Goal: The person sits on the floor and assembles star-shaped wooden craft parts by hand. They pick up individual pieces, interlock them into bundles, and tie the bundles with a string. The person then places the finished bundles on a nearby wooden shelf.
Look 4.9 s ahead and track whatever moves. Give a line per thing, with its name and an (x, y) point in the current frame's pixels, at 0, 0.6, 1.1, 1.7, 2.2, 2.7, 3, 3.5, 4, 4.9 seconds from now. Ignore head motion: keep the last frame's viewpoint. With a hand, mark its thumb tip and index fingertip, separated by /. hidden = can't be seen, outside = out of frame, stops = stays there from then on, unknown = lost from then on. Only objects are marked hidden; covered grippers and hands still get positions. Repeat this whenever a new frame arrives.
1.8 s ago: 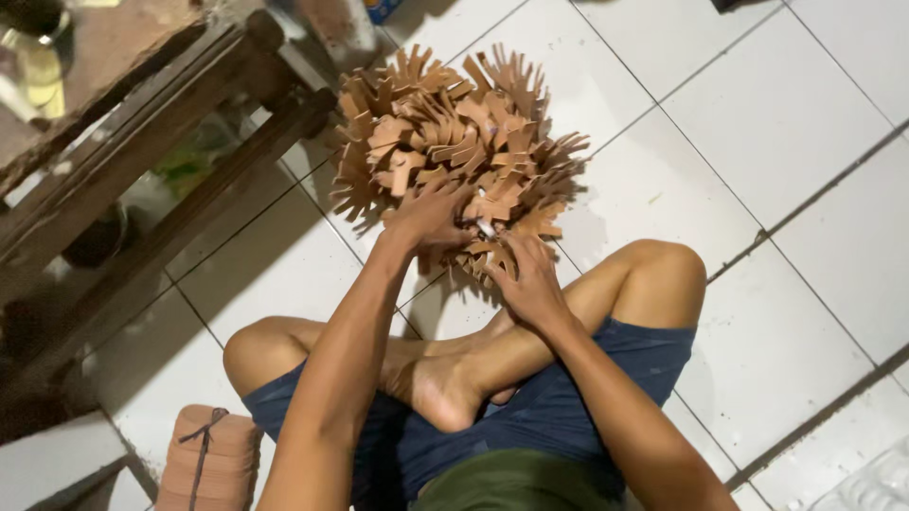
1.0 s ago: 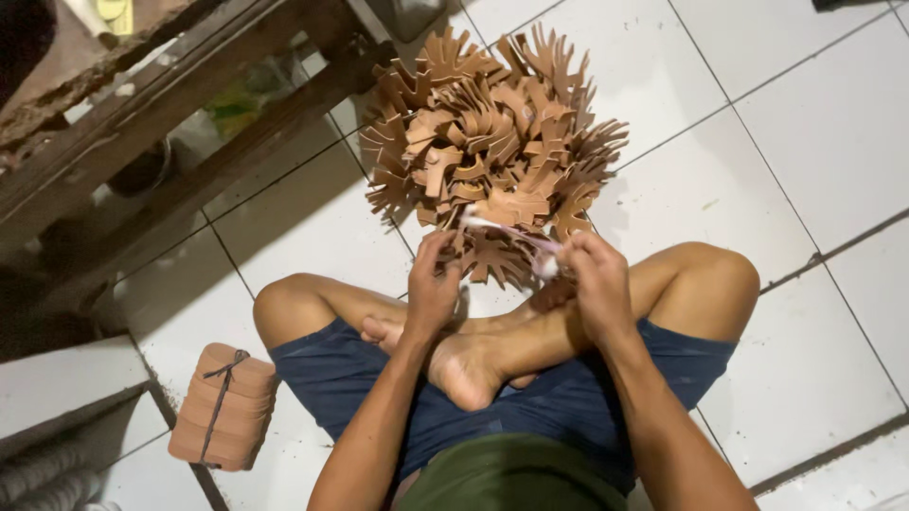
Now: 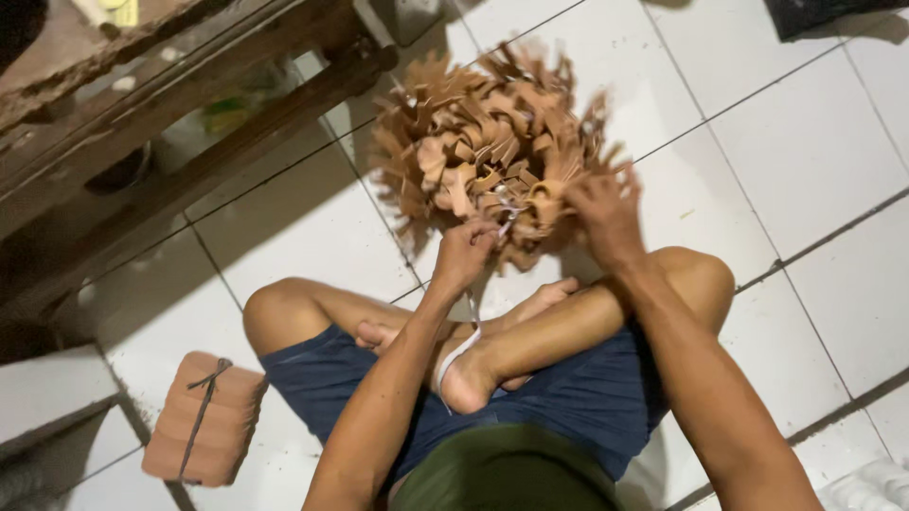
large bundle of tan star-shaped pieces: (500, 153) (527, 148) (523, 158) (506, 164) (500, 189) (500, 189) (500, 189) (500, 189) (500, 189) (489, 199)
pale pink string: (474, 291) (541, 216) (514, 221) (504, 240) (512, 259) (517, 268) (550, 266) (531, 277) (525, 284) (509, 284)
left hand: (498, 232)/(502, 229) (536, 219)/(544, 179) (511, 204)/(529, 194) (509, 215)/(525, 206) (502, 229)/(515, 221) (503, 226)/(516, 234) (516, 235)/(528, 242) (515, 257)/(518, 251) (509, 264)/(515, 256) (501, 270)/(510, 265)
right hand: (570, 221)/(562, 193) (560, 244)/(550, 224) (534, 231)/(539, 229) (525, 251)/(529, 220) (547, 258)/(537, 261) (564, 265)/(544, 263) (753, 258)/(717, 255) (587, 343)/(563, 350) (557, 347)/(549, 327) (551, 275)/(546, 262)

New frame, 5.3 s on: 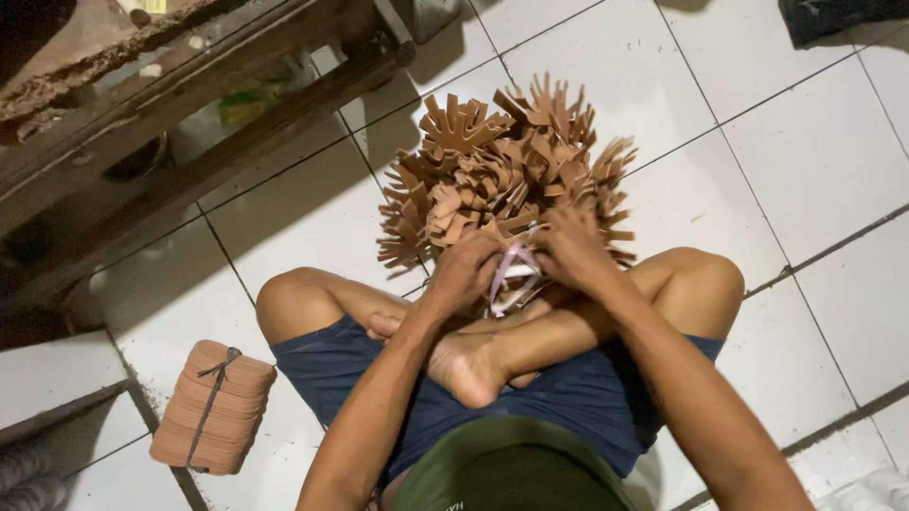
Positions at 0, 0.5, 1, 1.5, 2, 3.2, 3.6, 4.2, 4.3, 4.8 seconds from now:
large bundle of tan star-shaped pieces: (506, 177) (532, 186) (533, 186) (537, 188) (529, 200) (682, 178) (885, 100) (786, 150) (777, 148) (774, 151)
pale pink string: (513, 273) (530, 267) (537, 242) (536, 233) (551, 249) (808, 152) (630, 24) (567, 164) (570, 181) (492, 223)
left hand: (495, 257)/(500, 247) (509, 268)/(510, 257) (522, 247)/(531, 229) (525, 255)/(525, 243) (511, 265)/(511, 256) (412, 35)/(447, 69) outside (504, 146)/(523, 156) (504, 180)/(523, 189) (400, 255)/(411, 260)
right hand: (546, 261)/(538, 240) (548, 287)/(544, 272) (548, 252)/(550, 245) (551, 221)/(542, 218) (688, 183)/(718, 145) outside unknown

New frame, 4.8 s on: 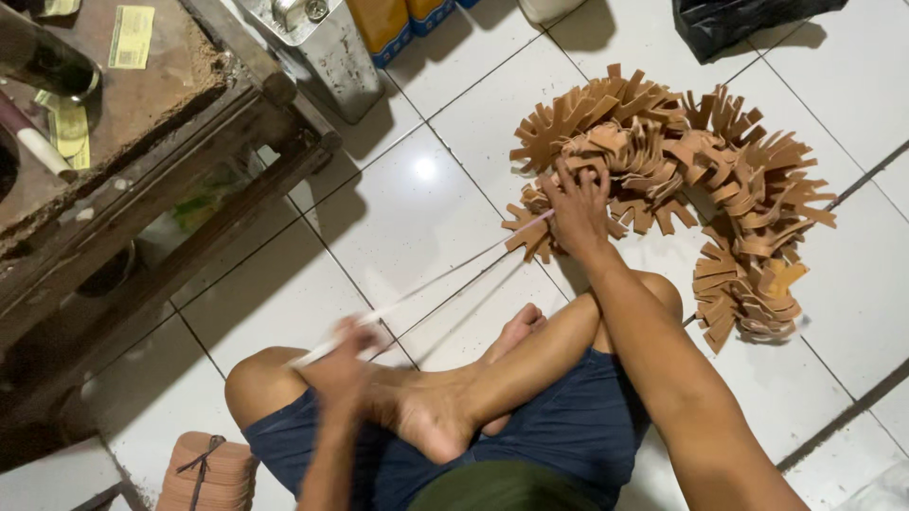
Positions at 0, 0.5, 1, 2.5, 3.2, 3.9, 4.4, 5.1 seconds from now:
large bundle of tan star-shaped pieces: (682, 173) (663, 171) (616, 159) (642, 165) stops
pale pink string: (433, 281) (330, 354) (204, 393) (378, 337) (375, 329) (375, 336) (430, 351) (483, 266)
clear plastic bag with green wrapper: (192, 199) (192, 199) (192, 199) (192, 199) (192, 199) (192, 199) (374, 257) (390, 259)
left hand: (346, 329)/(361, 329) (87, 501)/(93, 480) (153, 399)/(172, 371) (366, 308)/(368, 304) (235, 232)/(190, 211) (415, 309)/(411, 289) (300, 321)/(291, 295) (336, 252)/(340, 270)
right hand: (551, 211)/(539, 174) (536, 191)/(544, 171) (518, 216)/(524, 163) (380, 357)/(354, 313) (394, 352)/(369, 331) (416, 373)/(401, 357) (441, 380)/(438, 369) (506, 269)/(475, 271)

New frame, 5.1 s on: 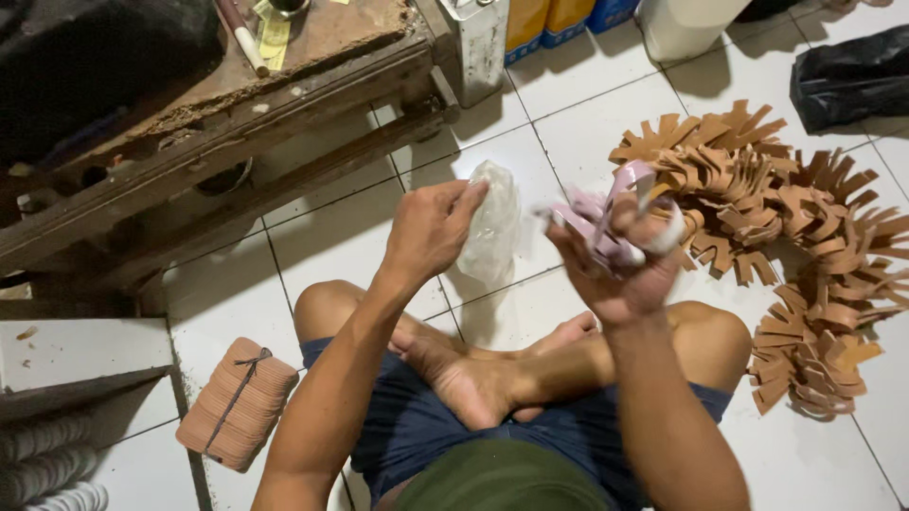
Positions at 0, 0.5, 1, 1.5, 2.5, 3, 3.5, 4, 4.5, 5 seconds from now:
pale pink string: (614, 227) (577, 221) (544, 215) hidden hidden hidden hidden hidden hidden hidden
clear plastic bag with green wrapper: (490, 227) (491, 224) (541, 207) (526, 250) (411, 224) hidden hidden hidden hidden hidden
small bunch of tan star-shaped pieces: hidden hidden hidden hidden hidden hidden (632, 226) (636, 233) (616, 240) (551, 265)
left hand: (478, 187)/(469, 207) (480, 202)/(475, 179) (483, 189)/(475, 153) (496, 234)/(507, 211) (405, 216)/(407, 210) (371, 137)/(350, 125) (441, 225)/(403, 196) (642, 246)/(632, 232) (601, 252)/(605, 257) (523, 292)/(532, 303)
right hand: (636, 235)/(604, 231) (489, 234)/(477, 219) (556, 197)/(570, 194) (527, 268)/(538, 188) (457, 312)/(452, 280) (521, 337)/(520, 325) (668, 248)/(719, 213) (672, 234)/(686, 225) (612, 269)/(604, 266) (548, 311)/(544, 299)

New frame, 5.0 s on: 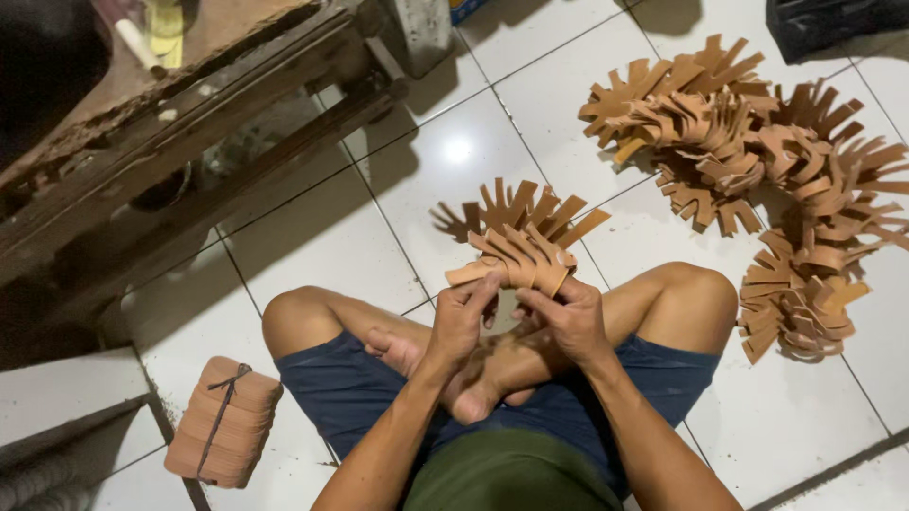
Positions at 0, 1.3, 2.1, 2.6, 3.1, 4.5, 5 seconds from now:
large bundle of tan star-shaped pieces: (760, 163) (760, 163) (760, 163) (760, 163) (760, 163) (767, 181) (758, 179)
small bunch of tan star-shaped pieces: (523, 244) (367, 240) (241, 266) (214, 276) (223, 275) stops
small bunch of tan star-shaped pieces: hidden hidden hidden hidden hidden (649, 100) (544, 158)
left hand: (495, 278)/(507, 288) (334, 275)/(355, 267) (226, 340)/(206, 335) (226, 277)/(195, 272) (573, 180)/(574, 170) (663, 133)/(652, 132) (551, 185)/(546, 189)
right hand: (524, 294)/(520, 281) (339, 283)/(339, 279) (238, 302)/(221, 282) (424, 247)/(417, 229) (682, 185)/(706, 166) (714, 144)/(710, 143) (562, 199)/(564, 192)

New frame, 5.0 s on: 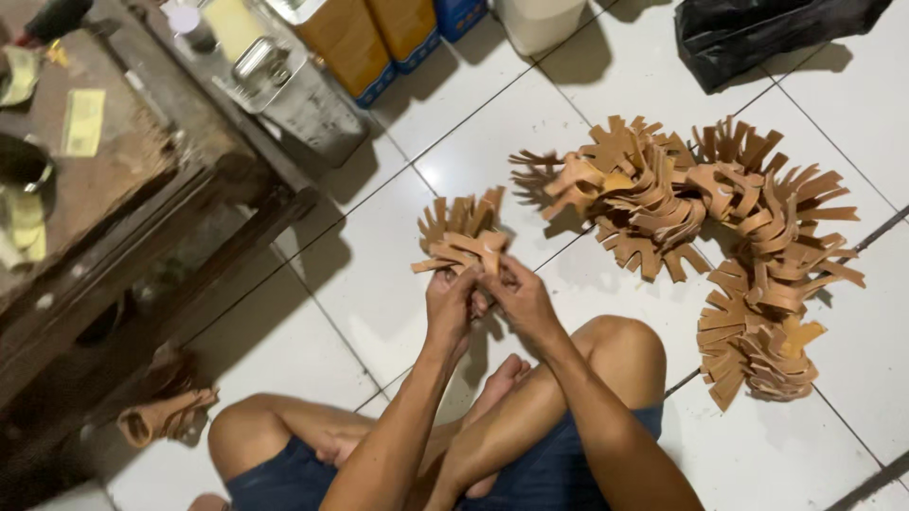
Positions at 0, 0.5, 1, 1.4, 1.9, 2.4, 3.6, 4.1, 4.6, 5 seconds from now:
small bunch of tan star-shaped pieces: (165, 405) (165, 405) (165, 405) (165, 405) (165, 405) hidden hidden (160, 414) (147, 420) (131, 428)
small bunch of tan star-shaped pieces: (463, 238) (418, 312) (410, 341) (377, 363) (268, 366) (148, 361) (186, 372) (201, 378) (178, 403) (178, 403)
left hand: (473, 267)/(470, 270) (406, 330)/(415, 338) (368, 312)/(391, 324) (309, 344)/(346, 348) (247, 454)/(242, 428) (131, 465)/(137, 451) (137, 428)/(123, 417) (123, 406)/(124, 408) (120, 407)/(99, 397) (485, 361)/(490, 344)
right hand: (489, 278)/(492, 267) (433, 320)/(433, 339) (418, 297)/(421, 358) (367, 318)/(363, 372) (228, 454)/(239, 454) (165, 435)/(178, 430) (225, 413)/(220, 405) (200, 480)/(171, 455) (503, 319)/(510, 294) (569, 264)/(586, 210)

